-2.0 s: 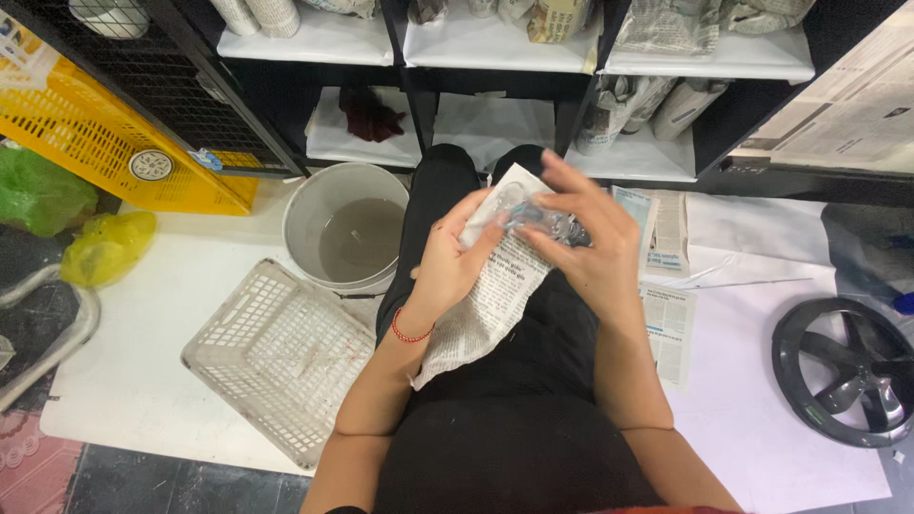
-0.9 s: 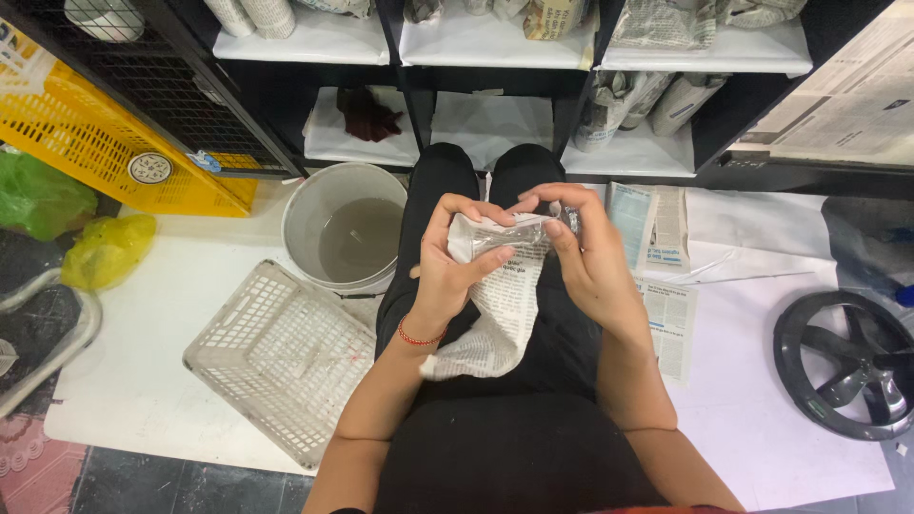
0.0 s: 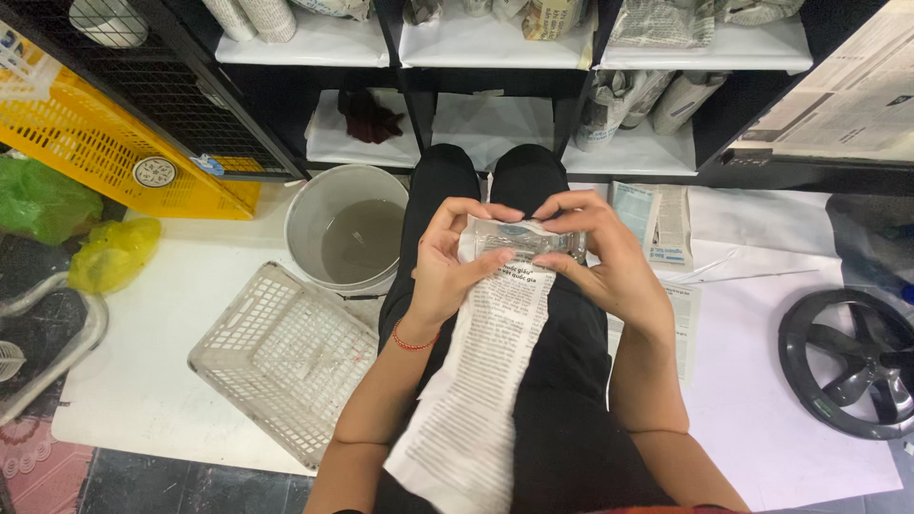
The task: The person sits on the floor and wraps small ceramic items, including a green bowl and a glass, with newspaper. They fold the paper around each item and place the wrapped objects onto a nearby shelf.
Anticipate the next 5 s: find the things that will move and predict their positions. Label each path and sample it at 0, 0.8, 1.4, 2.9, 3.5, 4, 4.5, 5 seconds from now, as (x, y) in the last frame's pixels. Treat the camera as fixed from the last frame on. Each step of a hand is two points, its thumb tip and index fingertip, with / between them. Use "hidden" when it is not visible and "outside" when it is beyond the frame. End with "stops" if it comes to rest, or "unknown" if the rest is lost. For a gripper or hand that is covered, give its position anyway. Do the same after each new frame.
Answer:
small clear glass: (543, 244) (556, 246) (580, 235) (578, 236) (579, 249) stops
torn newspaper strip: (483, 357) (514, 263) (498, 280) (529, 285) (520, 310) (516, 292) (516, 269) (524, 255)
left hand: (510, 253)/(493, 214) (519, 246)/(526, 219) (532, 249)/(537, 202) (531, 251)/(536, 246) (525, 274)/(538, 264) (534, 236)/(545, 236) (530, 251)/(538, 223) (528, 257)/(534, 203)
right hand: (533, 264)/(548, 226) (574, 267)/(569, 256) (567, 255)/(565, 216) (566, 246)/(586, 228) (592, 252)/(583, 249) (574, 255)/(556, 256) (570, 275)/(599, 236) (559, 265)/(577, 229)

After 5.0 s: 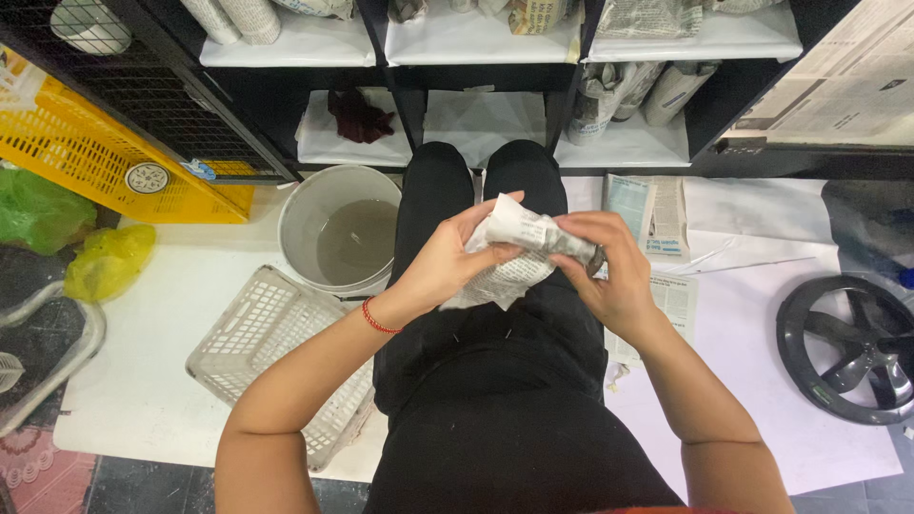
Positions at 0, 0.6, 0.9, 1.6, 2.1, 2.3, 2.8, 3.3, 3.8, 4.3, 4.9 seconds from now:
small clear glass: (571, 248) (574, 264) (575, 266) (572, 263) (570, 269) (578, 261) (579, 244) (584, 238) (585, 244) (580, 252) (576, 243)
torn newspaper strip: (514, 251) (512, 274) (508, 271) (513, 266) (514, 264) (518, 262) (538, 256) (543, 267) (547, 258) (551, 268) (538, 241)
left hand: (518, 253)/(523, 198) (521, 267)/(532, 249) (519, 257)/(533, 246) (523, 269)/(527, 247) (512, 260)/(523, 250) (520, 259)/(527, 259) (536, 276)/(541, 266) (545, 284)/(549, 272) (554, 312)/(532, 319) (542, 283)/(564, 293) (549, 301)/(577, 252)
right hand: (549, 260)/(566, 224) (566, 268)/(543, 260) (563, 266)/(538, 267) (553, 274)/(568, 234) (541, 273)/(557, 240) (546, 268)/(571, 230) (611, 225)/(579, 216) (624, 221)/(579, 217) (616, 242)/(586, 224) (585, 271)/(576, 237) (603, 255)/(596, 223)

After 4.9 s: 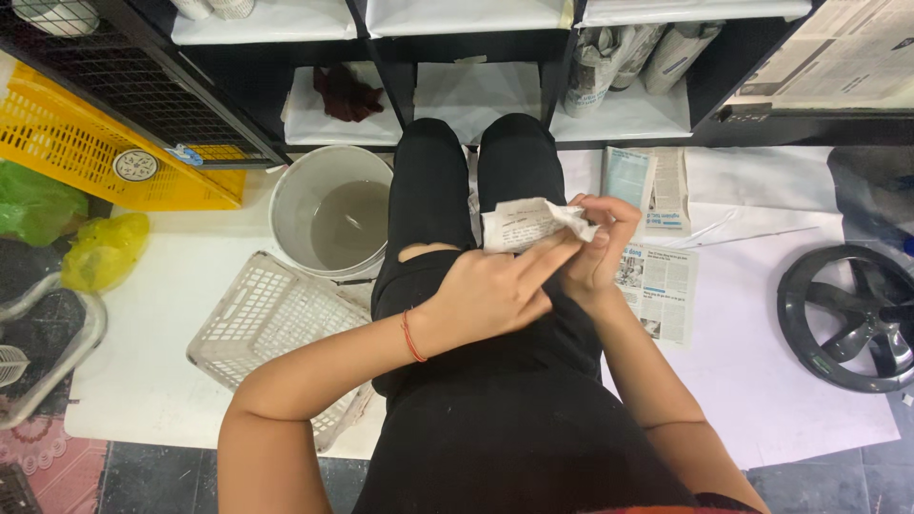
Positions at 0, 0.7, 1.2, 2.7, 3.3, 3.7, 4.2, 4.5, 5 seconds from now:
small clear glass: (571, 226) (570, 219) (559, 232) (520, 200) (513, 144) (433, 39) outside outside outside
torn newspaper strip: (531, 226) (516, 206) (552, 236) (531, 244) (538, 109) outside outside outside outside
left hand: (544, 288)/(572, 235) (542, 242)/(571, 206) (540, 257)/(549, 219) (520, 189)/(541, 196) (474, 176)/(512, 182) (420, 62)/(400, 35) outside outside outside
right hand: (599, 237)/(593, 204) (602, 238)/(596, 200) (584, 212)/(575, 206) (513, 266)/(515, 211) (510, 109)/(511, 113) outside/(424, 16) outside outside outside

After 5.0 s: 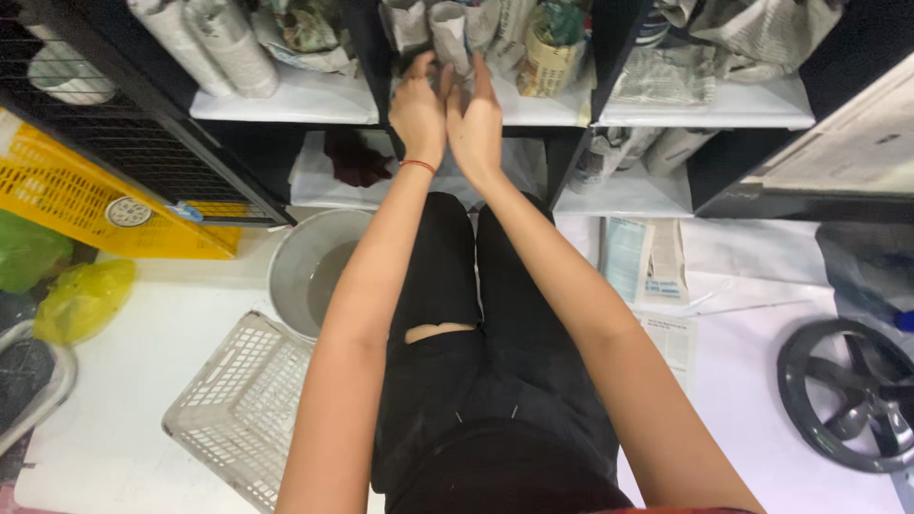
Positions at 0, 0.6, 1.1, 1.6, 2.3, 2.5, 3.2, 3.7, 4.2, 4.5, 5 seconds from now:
small clear glass: (457, 66) (457, 60) (446, 60) (446, 59) (438, 73) stops
torn newspaper strip: (451, 36) (453, 35) (443, 34) (443, 30) (435, 50) stops
left hand: (449, 67)/(430, 56) (465, 56)/(433, 60) (448, 66)/(421, 58) (446, 67)/(447, 51) (424, 185)/(440, 158) (371, 211)/(381, 188) (315, 245)/(316, 233) (363, 299)/(364, 293) (390, 307)/(370, 299) (304, 240)/(283, 220) (270, 117)/(241, 89)
right hand: (457, 88)/(477, 53) (461, 102)/(469, 56) (454, 67)/(456, 55) (458, 66)/(459, 52) (421, 192)/(402, 164) (368, 218)/(347, 189) (314, 231)/(296, 202) (335, 264)/(325, 261) (327, 275)/(319, 274) (317, 219)/(304, 208) (287, 119)/(265, 101)

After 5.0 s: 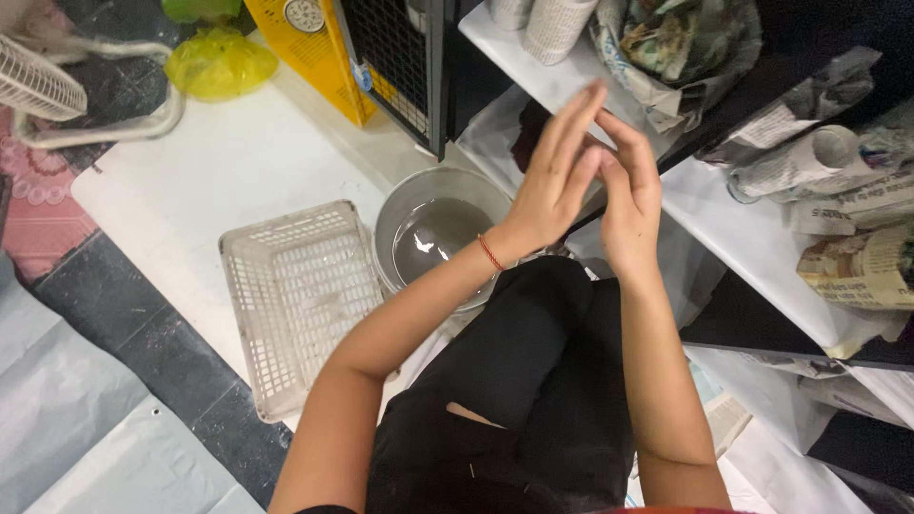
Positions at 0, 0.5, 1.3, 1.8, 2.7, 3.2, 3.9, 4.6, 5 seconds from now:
newspaper-wrapped cylinder with blue lettering: (560, 26) (569, 29) (582, 34) (496, 212) (514, 218) (468, 223) (457, 224) (446, 219) (470, 144)
dark red cloth: (530, 138) (530, 138) (530, 138) (530, 138) (530, 138) (530, 138) (565, 163) (573, 179) (512, 170)
right hand: (605, 155)/(600, 115) (604, 132)/(593, 102) (562, 161)/(559, 139) (484, 248)/(502, 193) (492, 228)/(514, 208) (506, 172)/(532, 151) (533, 144)/(542, 143) (541, 176)/(564, 166) (529, 173)/(515, 161)

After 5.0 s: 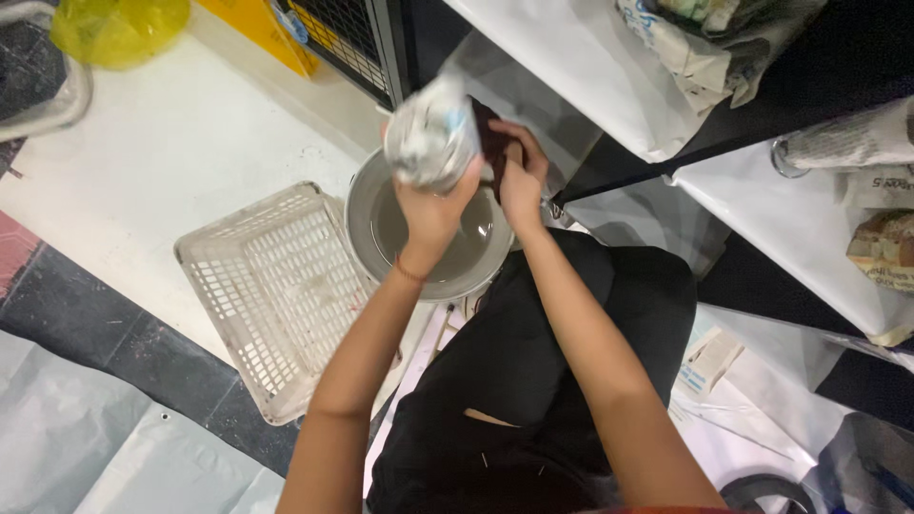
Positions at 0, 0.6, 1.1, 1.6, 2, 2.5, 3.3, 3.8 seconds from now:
newspaper-wrapped cylinder with blue lettering: (433, 136) (495, 69) outside stops
dark red cloth: (490, 140) (533, 188) (666, 236) (627, 220) (618, 222) (651, 235) (628, 236) (504, 73)
right hand: (511, 143)/(493, 128) (564, 201)/(551, 189) (683, 258)/(701, 237) (637, 201)/(640, 199) (595, 192)/(608, 195) (631, 208)/(640, 206) (673, 245)/(660, 224) (545, 45)/(525, 38)

